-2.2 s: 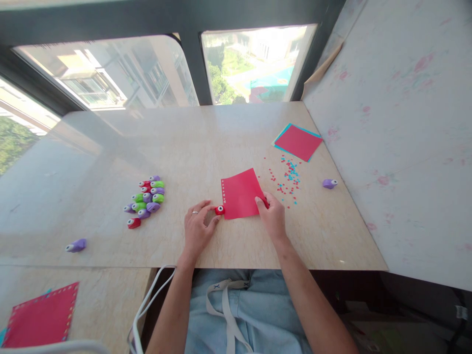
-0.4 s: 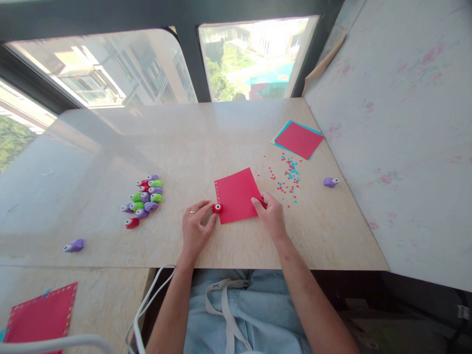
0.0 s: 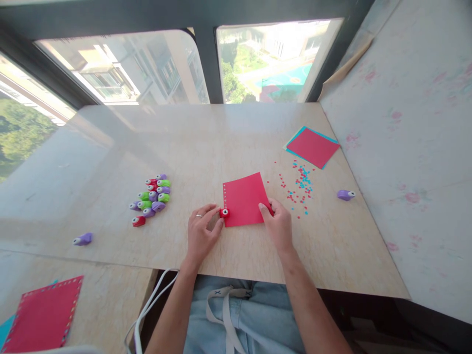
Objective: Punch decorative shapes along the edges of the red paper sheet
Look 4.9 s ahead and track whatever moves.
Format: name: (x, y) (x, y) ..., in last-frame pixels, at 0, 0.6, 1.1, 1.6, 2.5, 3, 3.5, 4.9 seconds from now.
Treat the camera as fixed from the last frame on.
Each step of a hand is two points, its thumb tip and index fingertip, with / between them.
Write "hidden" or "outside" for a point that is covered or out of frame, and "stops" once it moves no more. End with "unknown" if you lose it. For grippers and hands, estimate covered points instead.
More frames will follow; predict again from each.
left hand: (221, 218)/(221, 209) (221, 217)/(221, 209) (219, 216)/(222, 208) (219, 216)/(222, 208) (219, 217)/(221, 208) (220, 216)/(221, 208) (220, 217)/(221, 208) (220, 204)/(208, 219)

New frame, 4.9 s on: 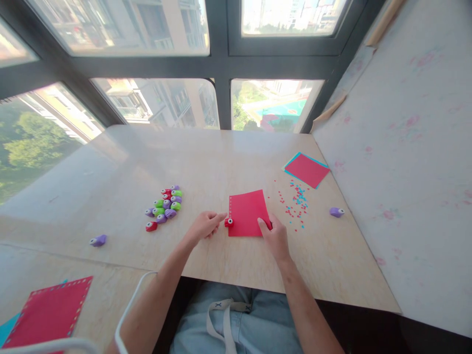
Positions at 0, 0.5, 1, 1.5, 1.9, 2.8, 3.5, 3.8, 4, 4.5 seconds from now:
red paper sheet with one punched edge: (248, 213) (248, 214) (248, 214) (247, 215) (248, 214) (250, 214) (253, 214) (257, 216) (262, 218) hidden
left hand: (227, 213)/(215, 227) (237, 217)/(223, 229) (237, 217)/(222, 229) (236, 221)/(225, 225) (237, 219)/(226, 227) (233, 218)/(225, 229) (231, 219)/(226, 228) stops
right hand: (261, 218)/(259, 218) (260, 218)/(259, 217) (259, 219)/(260, 215) (259, 219)/(259, 215) (259, 220)/(259, 213) (262, 219)/(262, 212) (265, 220)/(266, 221) (269, 222)/(270, 222) (273, 224)/(273, 223) unknown

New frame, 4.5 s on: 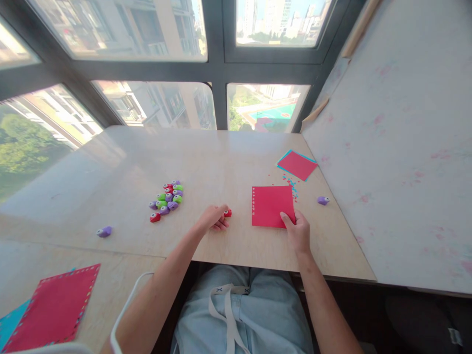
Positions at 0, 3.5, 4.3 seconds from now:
red paper sheet with one punched edge: hidden (295, 201) (271, 207)
left hand: (229, 211)/(227, 218) outside (229, 213)/(232, 204)

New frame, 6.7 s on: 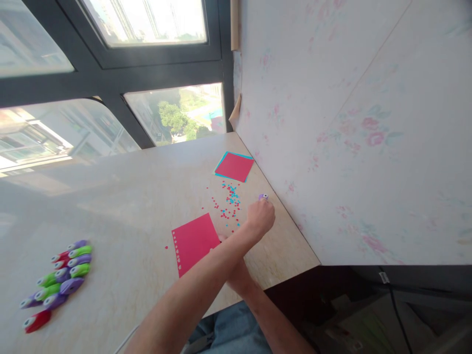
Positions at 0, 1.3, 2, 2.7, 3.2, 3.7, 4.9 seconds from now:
red paper sheet with one punched edge: (196, 243) (206, 246) (204, 245) (203, 245) (201, 245) (200, 239) (196, 243)
purple craft punch: (54, 301) (54, 301) (52, 305) (90, 307) (157, 279) (165, 270) (169, 278)
left hand: (274, 213)/(268, 210) (41, 329)/(18, 326) (53, 312)/(48, 307) (88, 308)/(89, 302) (155, 284)/(162, 266) (165, 275)/(168, 262) (164, 285)/(175, 268)
right hand: (214, 255)/(213, 235) (210, 254)/(222, 242) (209, 252)/(221, 243) (212, 250)/(220, 241) (212, 249)/(218, 241) (211, 243)/(215, 235) (211, 246)/(213, 242)

